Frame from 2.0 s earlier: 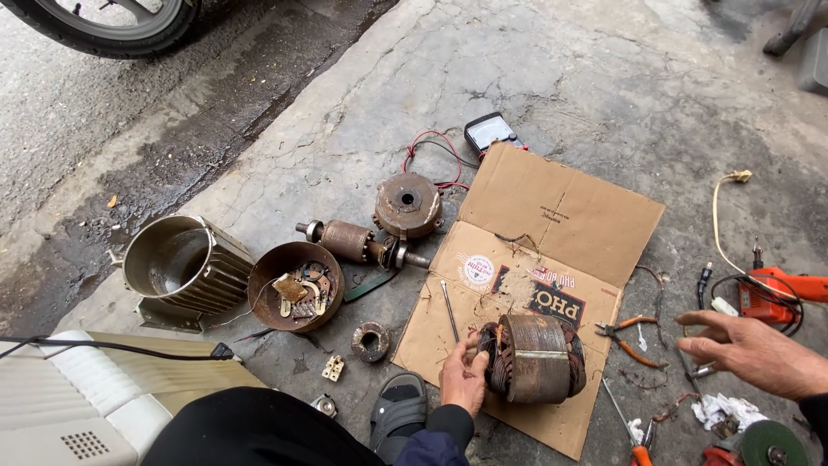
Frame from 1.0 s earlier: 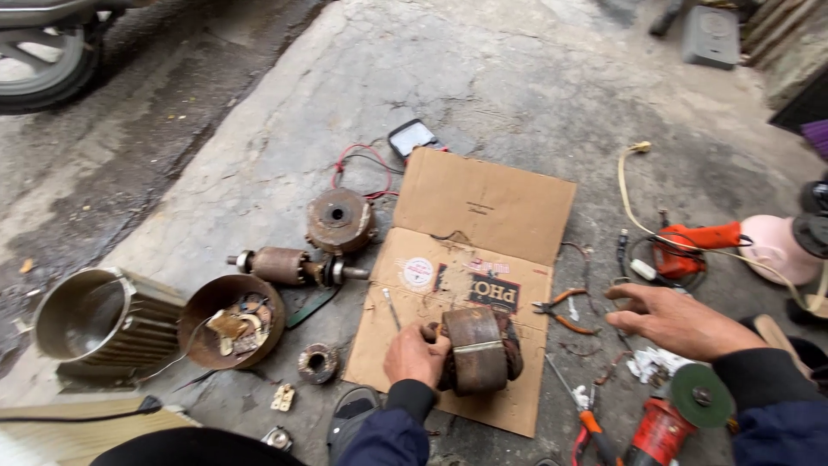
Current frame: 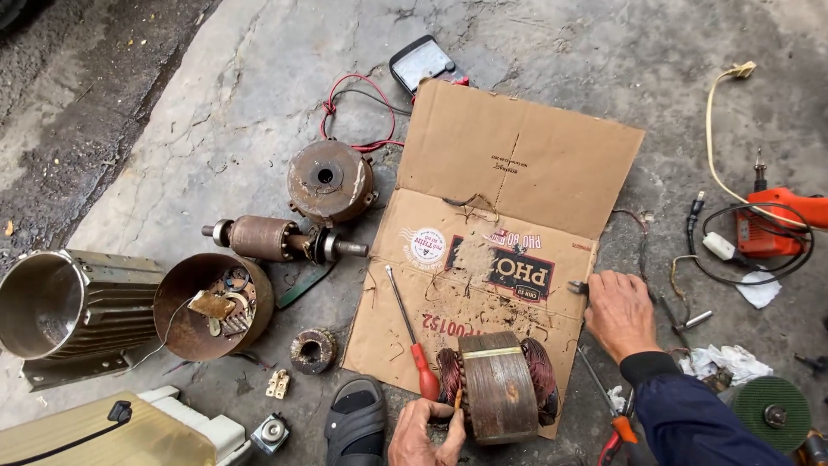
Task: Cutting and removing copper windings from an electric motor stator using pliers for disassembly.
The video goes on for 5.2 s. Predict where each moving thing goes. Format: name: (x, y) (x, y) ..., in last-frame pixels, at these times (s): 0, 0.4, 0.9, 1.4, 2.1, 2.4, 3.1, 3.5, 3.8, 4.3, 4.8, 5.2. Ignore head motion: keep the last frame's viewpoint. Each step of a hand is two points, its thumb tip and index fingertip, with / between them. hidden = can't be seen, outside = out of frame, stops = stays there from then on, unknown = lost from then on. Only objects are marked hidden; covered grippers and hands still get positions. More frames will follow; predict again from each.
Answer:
orange-handled cutting pliers: (583, 289) (603, 266) (508, 430) (470, 449) (459, 427) (458, 424) (466, 420) (470, 411) (477, 411) (561, 418) (571, 406) (525, 410)
left hand: (456, 418)/(447, 420) (455, 417)/(446, 418) (436, 386)/(446, 371) (435, 374)/(444, 361) (437, 377)/(445, 360) (436, 377)/(445, 362) (437, 382)/(446, 365) (434, 381)/(444, 366) (437, 384)/(447, 370) (436, 382)/(444, 368) (443, 379)/(442, 362) (441, 377)/(444, 363)
right hand: (595, 307)/(598, 292) (614, 261)/(611, 256) (529, 431)/(519, 376) (465, 452)/(456, 450) (459, 427)/(450, 435) (459, 426)/(450, 434) (463, 413)/(461, 440) (477, 397)/(467, 414) (470, 422)/(474, 453) (548, 430)/(538, 444) (556, 417)/(549, 422) (512, 417)/(507, 421)

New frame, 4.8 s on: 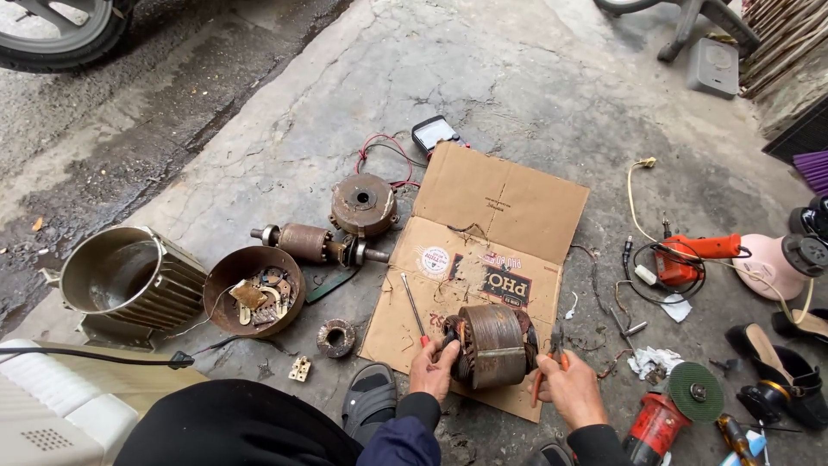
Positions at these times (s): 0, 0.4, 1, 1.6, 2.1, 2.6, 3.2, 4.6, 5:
motor stator with copper windings: (493, 346) (493, 344) (492, 342) (490, 342) (493, 351) (499, 347) (486, 316) (485, 305) (488, 305)
orange-handled cutting pliers: (552, 356) (519, 366) (517, 362) (553, 364) (560, 358) stops
left hand: (454, 346)/(449, 341) (453, 344)/(451, 341) (444, 341)/(456, 343) (448, 346)/(457, 349) (443, 360)/(452, 361) (456, 358)/(463, 350) (488, 324)/(489, 323) (472, 319)/(453, 291) (492, 334)/(461, 292)
right hand: (543, 359)/(538, 367) (511, 363)/(506, 371) (509, 356)/(507, 372) (549, 358)/(548, 371) (544, 340)/(543, 336) (543, 335)/(537, 337) (541, 326)/(521, 327) (520, 316)/(519, 309) (529, 317)/(522, 317)

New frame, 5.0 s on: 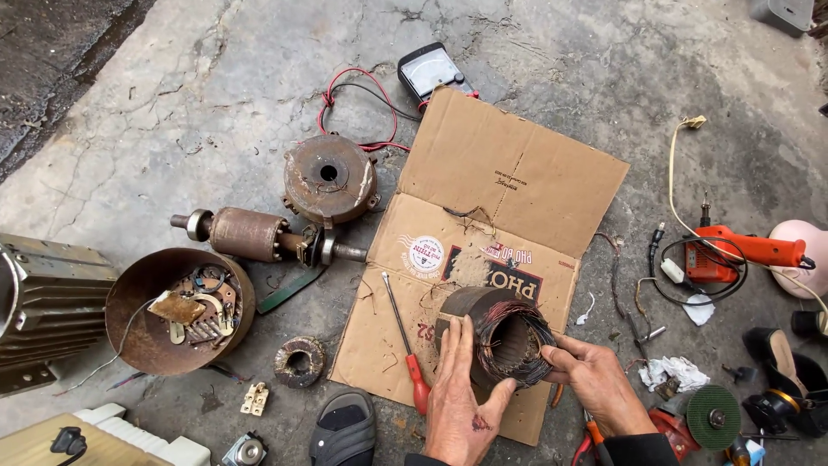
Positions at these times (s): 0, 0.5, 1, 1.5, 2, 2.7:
left hand: (505, 388)/(466, 323) (506, 398)/(485, 330) (518, 399)/(500, 333) (522, 394)/(508, 331) (523, 390)/(499, 331) (507, 387)/(465, 332)
right hand: (549, 354)/(538, 345) (548, 360)/(565, 373) (555, 363)/(560, 369) (555, 359)/(556, 371) (556, 358)/(555, 364) (538, 350)/(543, 368)

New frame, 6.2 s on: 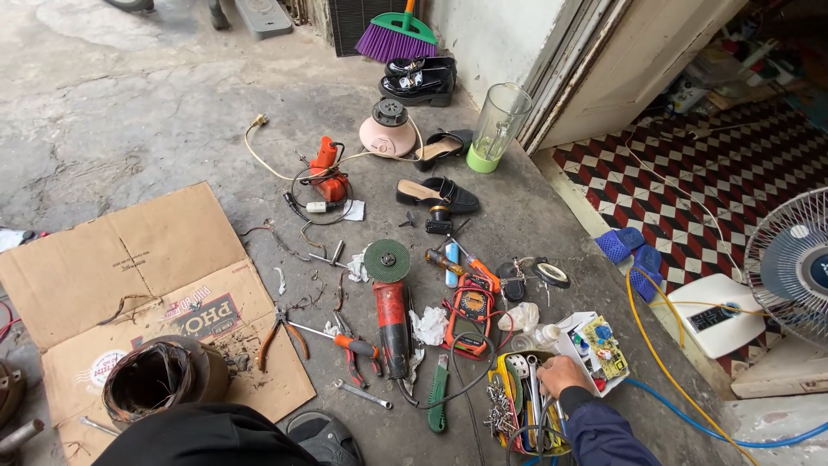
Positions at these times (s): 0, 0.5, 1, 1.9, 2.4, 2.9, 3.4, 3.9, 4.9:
metal tweezers: hidden hidden (224, 332) (222, 409) (166, 353) (186, 343) (192, 326) (174, 336) (178, 305)
thin gray wire loop: hidden hidden (248, 282) outside (234, 446) stops
right hand: (546, 373)/(541, 380) (587, 354)/(590, 357) (282, 313)/(288, 308) (262, 417)/(261, 407) (179, 344)/(185, 334) (146, 374)/(209, 336) (160, 360)/(185, 352) (158, 356)/(187, 347) (176, 324)/(194, 312)

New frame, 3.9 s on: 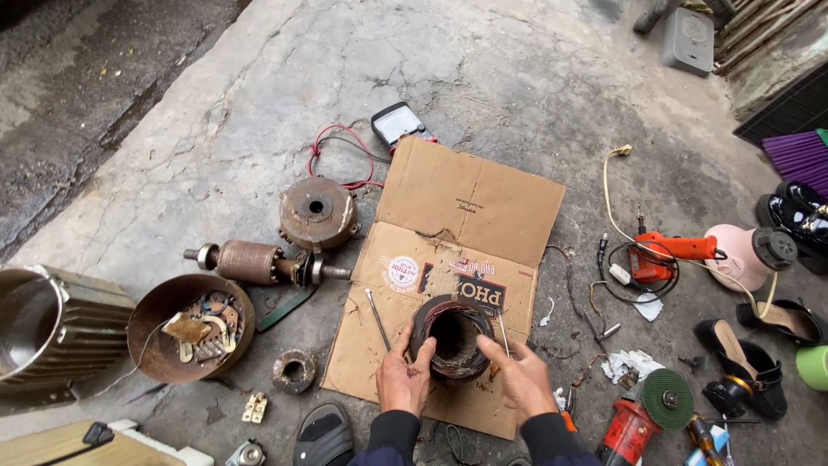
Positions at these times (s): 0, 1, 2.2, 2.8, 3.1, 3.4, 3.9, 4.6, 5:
metal tweezers: (503, 334) (515, 306) (479, 337) (478, 332) (475, 338) (479, 342) (476, 339) (486, 342) (479, 338)
right hand: (489, 344)/(499, 347) (510, 325)/(517, 318) (495, 337)/(499, 343) (492, 336)/(493, 345) (491, 339)/(494, 342) (494, 340)/(495, 343) (491, 341)/(493, 345) (502, 353)/(502, 348) (496, 341)/(502, 345)

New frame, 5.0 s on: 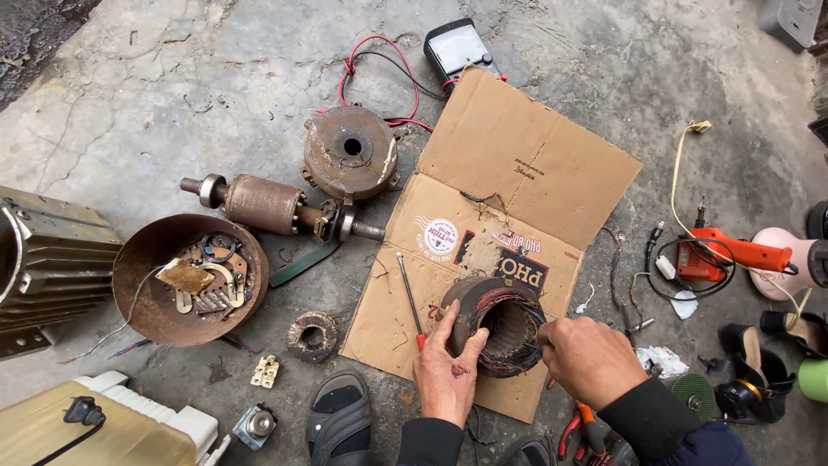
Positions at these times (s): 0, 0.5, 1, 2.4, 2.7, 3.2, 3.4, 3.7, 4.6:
metal tweezers: (532, 342) (524, 346) (534, 345) (516, 352) (517, 351) (532, 348) (535, 344) (605, 309) (779, 294)
left hand: (480, 339)/(454, 307) (480, 339)/(455, 308) (482, 340)/(454, 308) (464, 340)/(439, 313) (467, 341)/(443, 312) (464, 339)/(440, 311) (463, 338)/(439, 311) (464, 338)/(441, 311) (481, 334)/(469, 320)
right hand: (554, 351)/(557, 355) (549, 355)/(557, 361) (560, 354)/(550, 355) (543, 364)/(548, 371) (544, 363)/(546, 369) (557, 359)/(546, 366) (557, 350)/(547, 357) (619, 320)/(609, 315) (804, 318)/(783, 326)

